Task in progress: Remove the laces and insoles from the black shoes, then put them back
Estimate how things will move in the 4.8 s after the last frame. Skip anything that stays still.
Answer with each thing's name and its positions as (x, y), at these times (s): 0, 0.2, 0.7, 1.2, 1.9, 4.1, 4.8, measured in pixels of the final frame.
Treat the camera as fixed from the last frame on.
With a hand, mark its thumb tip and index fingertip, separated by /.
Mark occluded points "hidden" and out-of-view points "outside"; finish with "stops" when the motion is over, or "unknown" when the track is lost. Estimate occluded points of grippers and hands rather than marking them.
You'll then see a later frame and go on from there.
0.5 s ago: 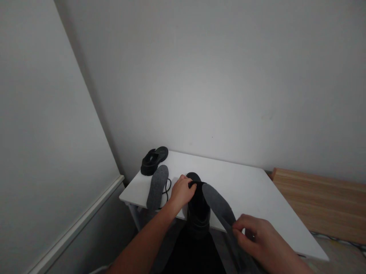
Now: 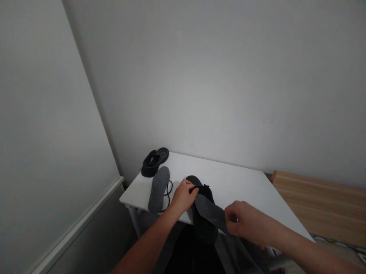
black shoe: (204, 212) (202, 210) (200, 210) (201, 211) (202, 211) (202, 209) (213, 216)
gray insole: (220, 218) (222, 216) (213, 214) (208, 217) hidden hidden hidden
left hand: (197, 188)/(198, 192) (197, 188)/(200, 192) (197, 189)/(200, 190) (197, 189)/(200, 189) (197, 188)/(199, 191) (191, 200)/(193, 199) (211, 224)/(211, 209)
right hand: (232, 228)/(231, 232) (230, 225)/(231, 228) (212, 213)/(214, 218) (204, 201)/(203, 205) unknown

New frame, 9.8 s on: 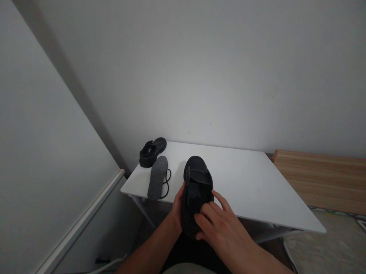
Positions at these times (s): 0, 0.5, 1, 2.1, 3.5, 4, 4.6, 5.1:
black shoe: (197, 195) (201, 198) (202, 189) stops
gray insole: (158, 177) (158, 177) (158, 174) (141, 170) (154, 170) stops
black shoelace: hidden hidden hidden (156, 174) (215, 134) (232, 153) (187, 188) (206, 177)
left hand: (186, 183)/(208, 192) (191, 190)/(198, 190) (160, 189)/(158, 180) (138, 188)/(138, 178) (193, 150)/(191, 130) (179, 178)/(183, 185) (152, 177)/(157, 173) unknown
right hand: (194, 232)/(196, 223) (205, 222)/(204, 218) (205, 214)/(200, 209) (158, 186)/(155, 181) (217, 85)/(216, 89) (259, 131)/(255, 133) (206, 187)/(200, 183) unknown

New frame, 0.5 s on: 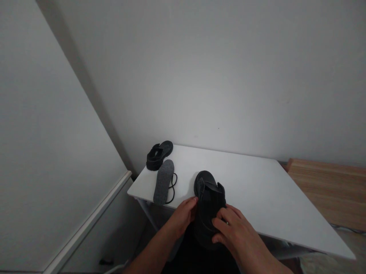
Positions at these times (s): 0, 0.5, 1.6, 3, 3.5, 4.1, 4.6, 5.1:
black shoe: (209, 207) (210, 197) stops
gray insole: (164, 181) (164, 178) (149, 174) (160, 174) stops
black shoelace: hidden hidden (162, 178) (229, 143) (245, 161) (195, 195) (215, 185) (235, 174)
left hand: (198, 198)/(205, 198) (166, 194)/(165, 184) (145, 192)/(145, 182) (204, 157)/(201, 137) (188, 186)/(192, 192) (160, 183)/(165, 179) unknown
right hand: (214, 235)/(213, 230) (213, 224)/(208, 219) (164, 191)/(161, 185) (234, 92)/(232, 96) (276, 140)/(271, 140) (214, 196)/(208, 191) unknown

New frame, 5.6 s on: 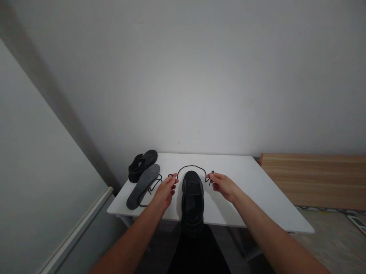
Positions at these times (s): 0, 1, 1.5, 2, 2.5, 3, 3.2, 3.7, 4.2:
black shoelace: (192, 166) (192, 166) (190, 166) (183, 167) (181, 167) (182, 166) (183, 166) (189, 167) (201, 172)
left hand: (177, 177)/(177, 175) (180, 182)/(177, 182) (181, 180)/(178, 181) (179, 180)/(177, 180) (182, 180)/(180, 180) (184, 180)/(184, 182) (184, 180)/(184, 182) (182, 158)/(183, 160) (195, 163)/(198, 161)
right hand: (209, 174)/(207, 178) (204, 182)/(204, 185) (202, 181)/(204, 181) (199, 184)/(196, 179) (200, 185)/(198, 185) (189, 178)/(189, 177) (185, 181)/(188, 180) (190, 179)/(187, 177) (192, 183)/(189, 181)

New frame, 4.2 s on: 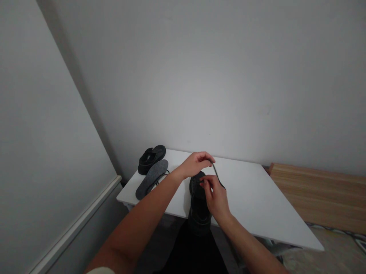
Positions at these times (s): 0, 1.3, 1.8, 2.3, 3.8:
black shoelace: (216, 173) (216, 154) (244, 160) (233, 148) (216, 191)
left hand: (211, 164)/(215, 162) (214, 186)/(209, 183) (211, 186)/(210, 184) (228, 154)/(226, 148) (191, 182)/(192, 182)
right hand: (206, 182)/(202, 181) (227, 122)/(230, 118) (291, 128)/(306, 118) (254, 112)/(256, 107) (234, 193)/(231, 193)

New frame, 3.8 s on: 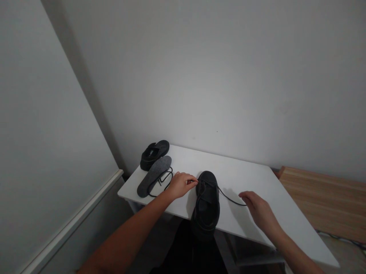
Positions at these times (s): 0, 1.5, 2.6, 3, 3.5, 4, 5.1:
black shoe: (206, 205) (212, 210) stops
black shoelace: (223, 194) (209, 189) (232, 176) (220, 169) (247, 172) (223, 167) (215, 189)
left hand: (197, 183)/(198, 183) (204, 199)/(206, 186) (208, 199)/(205, 186) (218, 199)/(217, 182) (214, 203)/(219, 181) (220, 181)/(215, 168) (195, 192)/(197, 192)
right hand: (243, 198)/(239, 198) (219, 191)/(215, 191) (247, 154)/(244, 152) (221, 135)/(221, 140) (282, 143)/(280, 146) (233, 134)/(232, 136) (228, 197)/(223, 194)

